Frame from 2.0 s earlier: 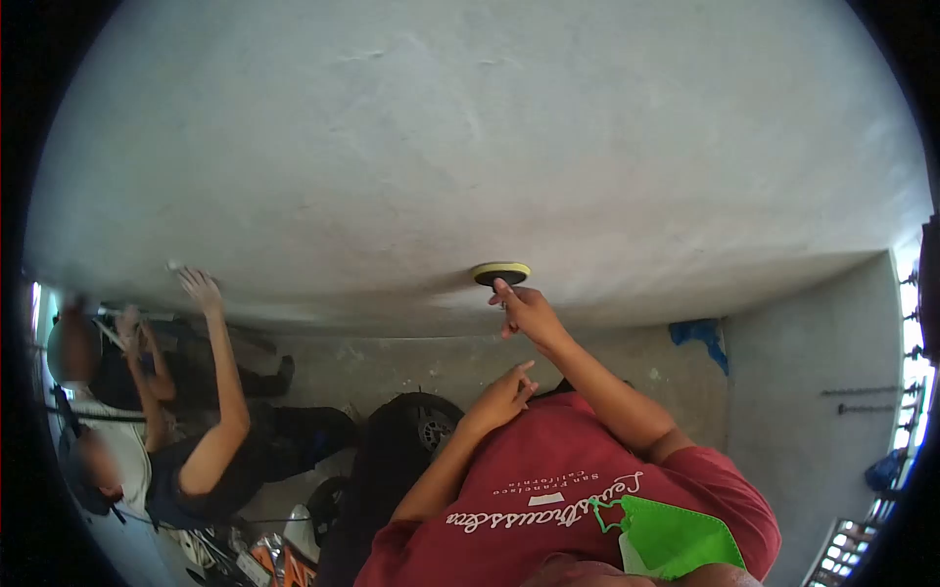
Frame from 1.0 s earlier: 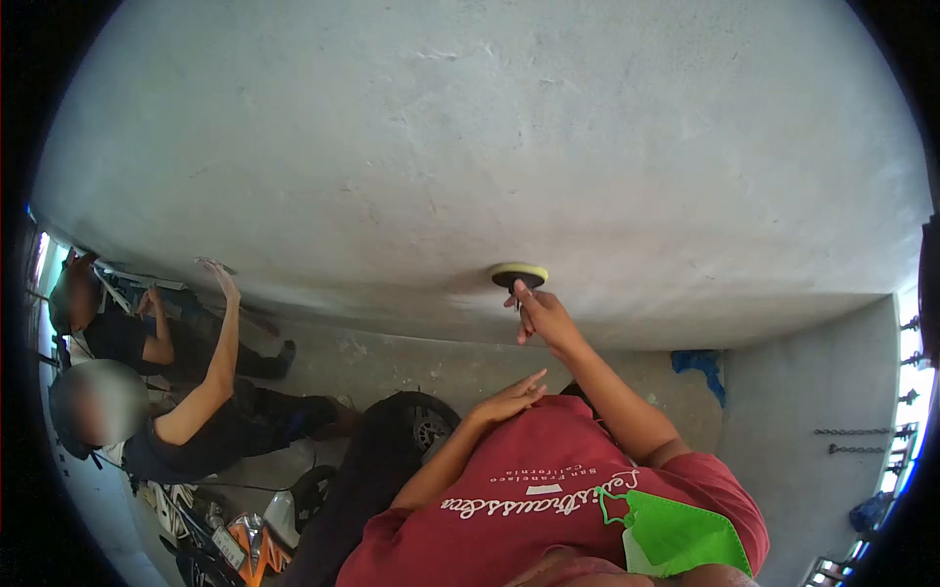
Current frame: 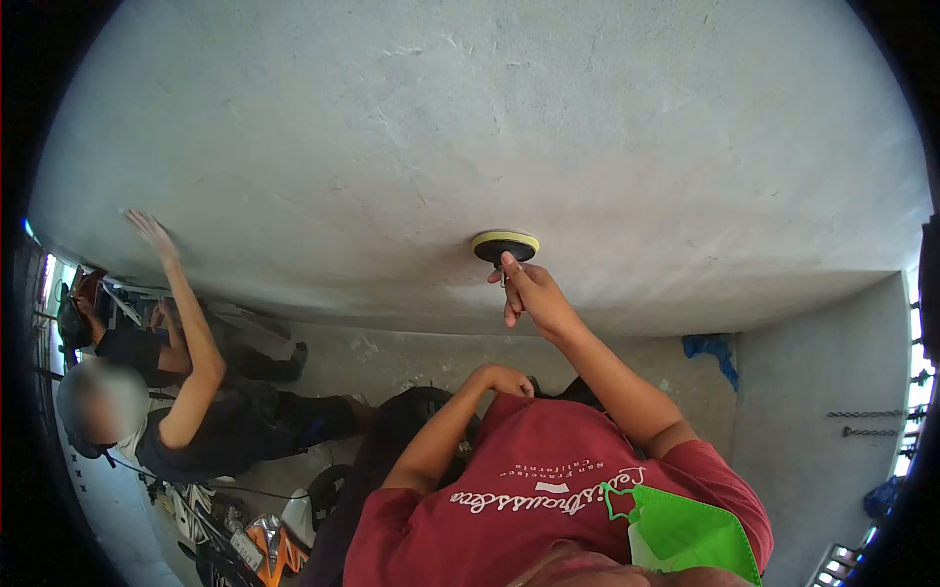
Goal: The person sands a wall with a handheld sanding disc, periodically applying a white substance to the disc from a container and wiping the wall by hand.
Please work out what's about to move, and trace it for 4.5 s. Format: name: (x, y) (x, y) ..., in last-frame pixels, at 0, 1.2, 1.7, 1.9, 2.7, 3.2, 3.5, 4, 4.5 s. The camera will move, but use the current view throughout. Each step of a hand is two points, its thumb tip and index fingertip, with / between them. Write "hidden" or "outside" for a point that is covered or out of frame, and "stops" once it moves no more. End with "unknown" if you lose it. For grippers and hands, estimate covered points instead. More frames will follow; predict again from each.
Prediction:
yellow and black sanding disc: (505, 248) (493, 260) (488, 261) (485, 234) (501, 282) (487, 283) (456, 256) (434, 258) (433, 256)
left hand: (528, 405)/(526, 403) (525, 406)/(536, 407) (529, 405)/(537, 406) (526, 405)/(533, 406) (521, 378)/(522, 386) (542, 379)/(538, 377) (537, 400)/(534, 395) (529, 404)/(534, 395) (521, 406)/(533, 398)
right hand: (509, 255)/(495, 286) (496, 265)/(494, 301) (489, 268)/(479, 297) (492, 241)/(472, 276) (500, 287)/(497, 307) (484, 287)/(483, 308) (454, 267)/(450, 293) (432, 267)/(431, 291) (433, 261)/(427, 286)

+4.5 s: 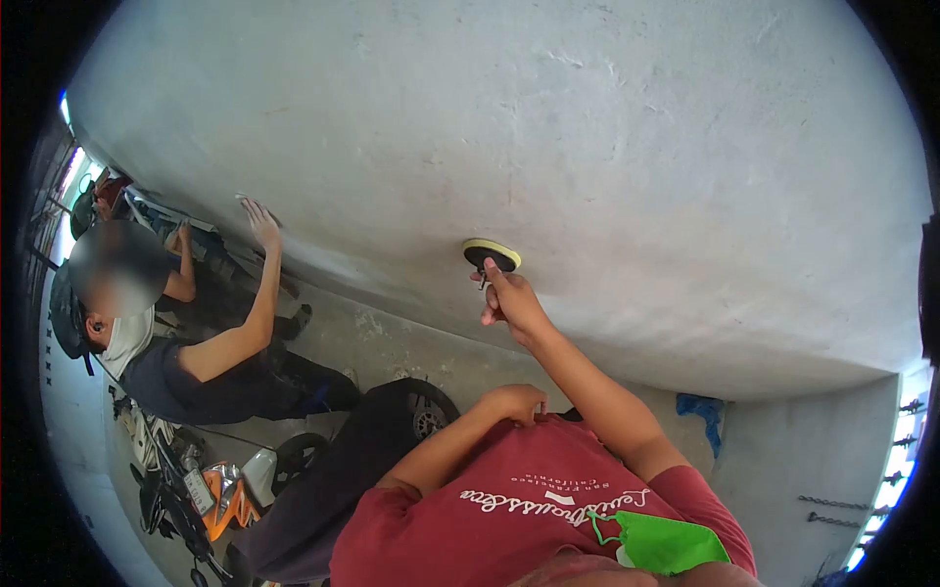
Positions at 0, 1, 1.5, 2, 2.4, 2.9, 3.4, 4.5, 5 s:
yellow and black sanding disc: (491, 257) (583, 322) (648, 346) (645, 345) (610, 306) (549, 346) (461, 260) (474, 207) (493, 213)
left hand: (527, 424)/(539, 419) (537, 426)/(534, 424) (573, 448)/(563, 446) (591, 443)/(579, 438) (577, 391)/(569, 381) (539, 378)/(544, 379) (460, 288)/(466, 296) (484, 217)/(465, 242) (504, 221)/(488, 248)
right hand: (491, 261)/(475, 284) (586, 328)/(571, 337) (651, 348)/(634, 356) (649, 348)/(631, 356) (612, 318)/(589, 322) (545, 365)/(534, 364) (550, 404)/(557, 400) (595, 412)/(595, 419) (616, 393)/(615, 397)

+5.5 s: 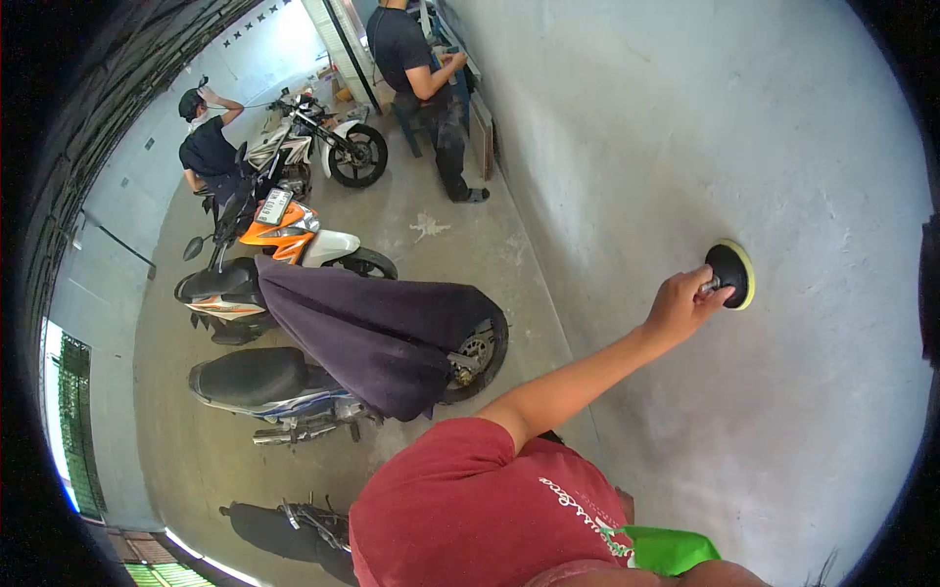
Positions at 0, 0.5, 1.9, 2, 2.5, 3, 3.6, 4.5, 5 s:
yellow and black sanding disc: (728, 274) (735, 280) (710, 250) (715, 235) (715, 227) (707, 234) (708, 231) (704, 214) (709, 212)
left hand: (729, 289)/(701, 291) (736, 288)/(708, 295) (709, 256)/(692, 272) (713, 244)/(695, 261) (710, 239)/(696, 247) (707, 240)/(681, 261) (706, 239)/(685, 255) (700, 222)/(682, 242) (704, 217)/(695, 233)
right hand: (603, 492)/(607, 490) (609, 489)/(603, 492) (617, 488)/(611, 492) (619, 485)/(612, 490) (615, 489)/(610, 494) (614, 488)/(609, 493) (616, 477)/(611, 482) (613, 487)/(608, 491) (620, 492)/(612, 497)

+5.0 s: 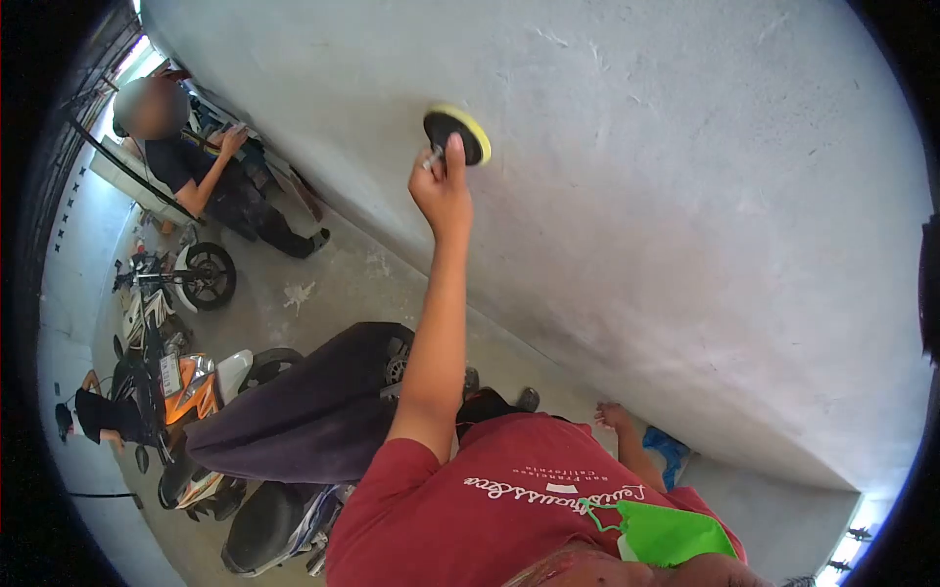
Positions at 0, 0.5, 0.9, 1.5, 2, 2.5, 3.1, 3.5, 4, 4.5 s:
yellow and black sanding disc: (457, 136) (469, 187) (491, 198) (510, 208) (502, 157) (504, 200) (432, 321) (397, 341) (430, 334) (556, 338)
left hand: (452, 146)/(458, 164) (476, 192)/(475, 204) (498, 200)/(483, 228) (513, 208)/(495, 239) (509, 163)/(485, 201) (507, 205)/(496, 233) (422, 328)/(440, 338) (375, 358)/(405, 363) (406, 345)/(436, 361) (541, 353)/(553, 363)
right hand: (597, 403)/(595, 410) (596, 413)/(594, 417) (603, 397)/(600, 402) (601, 403)/(600, 404) (594, 399)/(591, 405) (589, 410)/(588, 414) (499, 359)/(501, 361) (413, 359)/(400, 350) (440, 346)/(422, 332) (553, 359)/(547, 338)

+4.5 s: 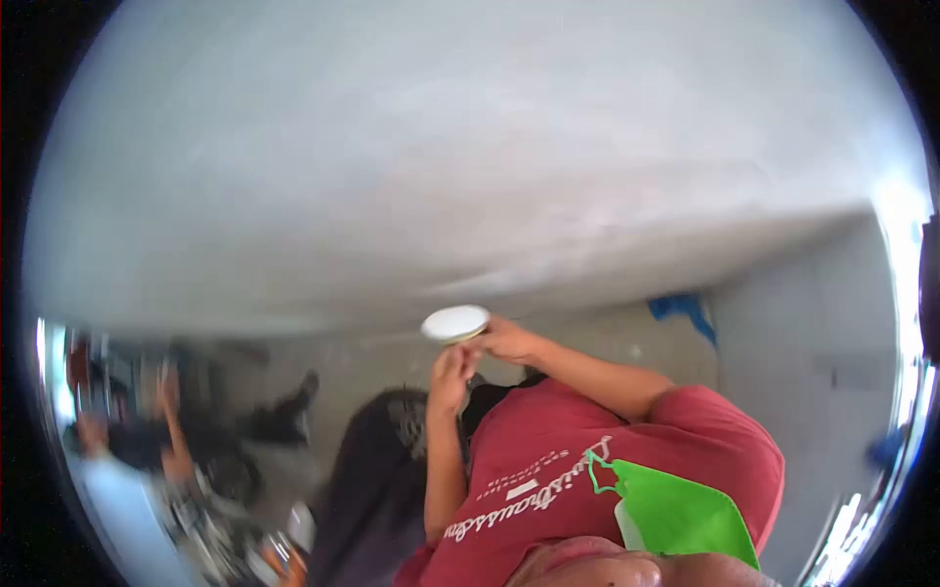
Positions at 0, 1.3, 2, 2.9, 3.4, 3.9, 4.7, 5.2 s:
yellow and black sanding disc: (455, 326) (546, 322) (533, 303) (529, 312) (519, 300) (506, 256) (424, 226) (440, 236)
left hand: (453, 346)/(472, 345) (535, 343)/(536, 340) (512, 309)/(519, 313) (507, 309)/(513, 303) (497, 293)/(500, 287) (438, 260)/(437, 258) (401, 266)/(417, 249) (418, 255)/(444, 238)
right hand: (463, 345)/(449, 331) (534, 353)/(555, 333) (513, 326)/(520, 308) (508, 334)/(514, 315) (500, 321)/(509, 301) (491, 268)/(490, 269) (429, 253)/(430, 249) (443, 260)/(459, 249)

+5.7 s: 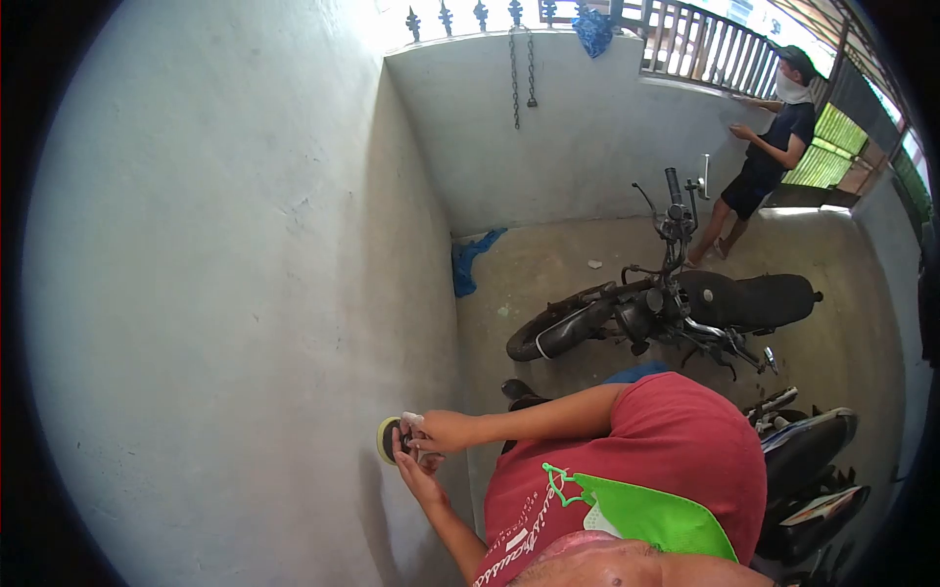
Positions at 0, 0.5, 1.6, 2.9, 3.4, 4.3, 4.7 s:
yellow and black sanding disc: (392, 440) (398, 439) (395, 443) (332, 493) (331, 494) (372, 365) (377, 282)
left hand: (396, 453)/(395, 432) (414, 444)/(405, 427) (413, 446)/(399, 432) (362, 491)/(333, 485) (364, 490)/(332, 485) (403, 398)/(380, 378) (305, 479)/(293, 476)
right hand: (414, 444)/(408, 431) (419, 437)/(429, 445) (422, 434)/(436, 437) (420, 422)/(435, 424) (372, 449)/(394, 448) (400, 373)/(403, 378) (397, 286)/(404, 296)

